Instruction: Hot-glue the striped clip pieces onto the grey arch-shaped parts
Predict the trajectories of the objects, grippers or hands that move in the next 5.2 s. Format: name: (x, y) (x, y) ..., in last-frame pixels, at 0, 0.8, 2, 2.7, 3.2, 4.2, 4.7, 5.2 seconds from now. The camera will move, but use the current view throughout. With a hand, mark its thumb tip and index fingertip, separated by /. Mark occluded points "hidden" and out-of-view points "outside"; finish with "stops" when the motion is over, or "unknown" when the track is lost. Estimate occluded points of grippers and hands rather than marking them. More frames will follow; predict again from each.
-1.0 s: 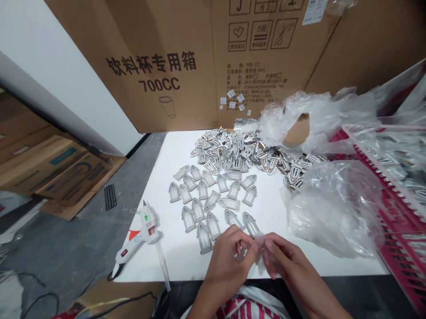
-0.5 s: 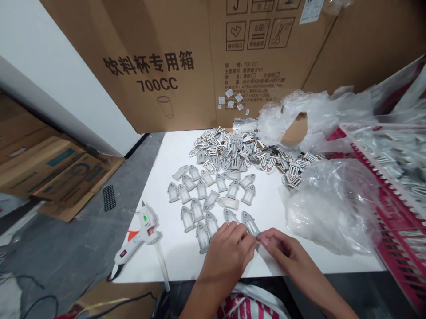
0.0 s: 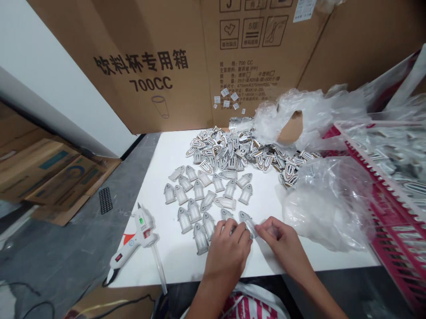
grey arch-shaped part: (247, 222) (247, 222) (239, 211) stops
grey arch-shaped part: hidden hidden (261, 158) (264, 217) (243, 231) (238, 231) (237, 233) (238, 229)
left hand: (248, 238)/(250, 236) (252, 238)/(253, 235) (237, 228)/(246, 221) (237, 222)/(243, 220) (240, 224)/(245, 217) (240, 250)/(245, 248) (236, 246)/(243, 248) (232, 237)/(238, 237)
right hand: (256, 225)/(262, 237) (250, 224)/(264, 233) (258, 157)/(263, 155) (264, 227)/(269, 217) (258, 241)/(252, 231) (246, 241)/(244, 243) (248, 234)/(242, 232) (248, 230)/(247, 231)

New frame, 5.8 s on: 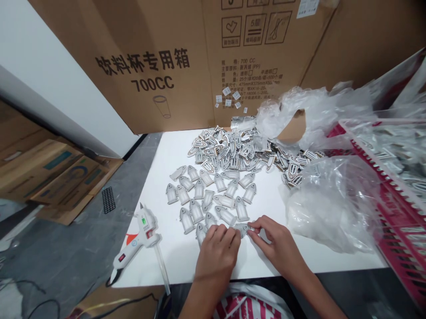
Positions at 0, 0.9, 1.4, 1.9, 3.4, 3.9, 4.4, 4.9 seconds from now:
grey arch-shaped part: hidden hidden hidden (270, 166) (250, 247) (252, 254) (250, 244) (249, 239)
left hand: (236, 240)/(241, 235) (231, 241)/(241, 234) (230, 243)/(240, 234) (231, 236)/(238, 241) (242, 231)/(245, 228) (261, 256)/(265, 256) (243, 253)/(253, 247) (249, 260)/(259, 255)
right hand: (251, 230)/(250, 232) (248, 230)/(251, 234) (248, 226)/(250, 226) (265, 168)/(270, 166) (261, 241)/(248, 233) (272, 227)/(246, 230) (263, 234)/(260, 233) (255, 238)/(252, 231)

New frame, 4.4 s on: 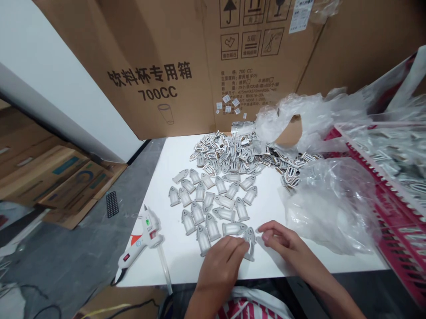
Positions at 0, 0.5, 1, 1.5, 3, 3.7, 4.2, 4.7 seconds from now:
grey arch-shaped part: (233, 229) (233, 229) (233, 229) (233, 229) (233, 220) (237, 216) stops
grey arch-shaped part: (249, 243) (248, 239) (247, 238) (248, 238) (248, 223) (250, 209) stops
grey arch-shaped part: hidden hidden hidden hidden (270, 178) (262, 221) stops
left hand: (243, 252)/(252, 247) (249, 259)/(258, 255) (250, 261)/(255, 255) (254, 261)/(255, 252) (245, 240)/(254, 235) (258, 245)/(262, 230) (261, 251)/(268, 245) (260, 241)/(262, 244)
right hand: (262, 234)/(260, 234) (254, 239)/(252, 232) (254, 239)/(252, 232) (254, 238)/(253, 233) (270, 181)/(270, 184) (271, 225)/(261, 227) (271, 248)/(262, 225) (266, 239)/(262, 238)

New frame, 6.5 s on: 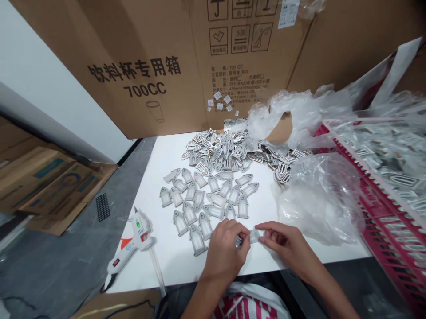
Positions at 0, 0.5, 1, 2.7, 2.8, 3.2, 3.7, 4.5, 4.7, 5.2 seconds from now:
grey arch-shaped part: (254, 236) (252, 236) (248, 235) (236, 241) stops
grey arch-shaped part: hidden hidden hidden hidden (225, 266) (228, 263) (227, 263) (231, 261) (231, 259) (231, 250)
left hand: (244, 235)/(249, 239) (248, 241)/(251, 245) (245, 245)/(248, 250) unknown
right hand: (257, 237)/(255, 231) (271, 226)/(263, 223) (274, 260)/(267, 255) (270, 258)/(262, 242) (269, 281)/(259, 255) (269, 272)/(262, 270) (250, 286)/(235, 273) (248, 282)/(232, 272) (246, 280)/(232, 272) (245, 272)/(233, 264)

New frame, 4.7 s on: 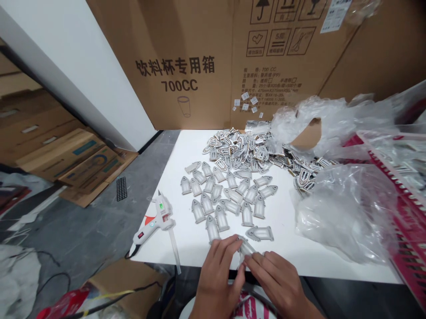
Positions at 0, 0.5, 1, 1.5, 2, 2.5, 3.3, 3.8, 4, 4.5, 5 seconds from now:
grey arch-shaped part: (246, 250) (246, 242) (250, 239) (249, 240) (251, 240) (247, 228) (242, 224) stops
grey arch-shaped part: hidden hidden hidden hidden hidden (271, 169) (258, 238) (257, 250) (258, 249) (256, 250) (260, 252)
left hand: (236, 262)/(244, 245) (237, 260)/(244, 245) (246, 253)/(251, 245) (242, 251)/(250, 245) (245, 252)/(251, 244) (239, 235)/(249, 231) (245, 257)/(250, 244) (254, 264)/(258, 252) (251, 263)/(259, 250) (260, 272)/(260, 265) (254, 261)/(264, 258)
right hand: (260, 272)/(247, 261) (259, 265)/(248, 255) (262, 252)/(249, 245) (260, 247)/(251, 238) (261, 243)/(254, 238) (265, 169)/(269, 168) (269, 251)/(266, 239) (278, 246)/(263, 231) (281, 238)/(268, 229) (270, 250)/(267, 252) (282, 283)/(265, 270)

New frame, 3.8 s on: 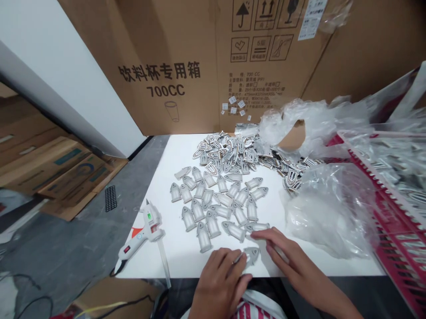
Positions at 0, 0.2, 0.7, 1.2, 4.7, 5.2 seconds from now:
left hand: (246, 272)/(249, 259) (243, 271)/(250, 257) (252, 279)/(252, 272) (246, 268)/(255, 264) unknown
right hand: (269, 251)/(254, 237) (272, 242)/(259, 234) (261, 256)/(259, 258) (275, 289)/(257, 277) unknown

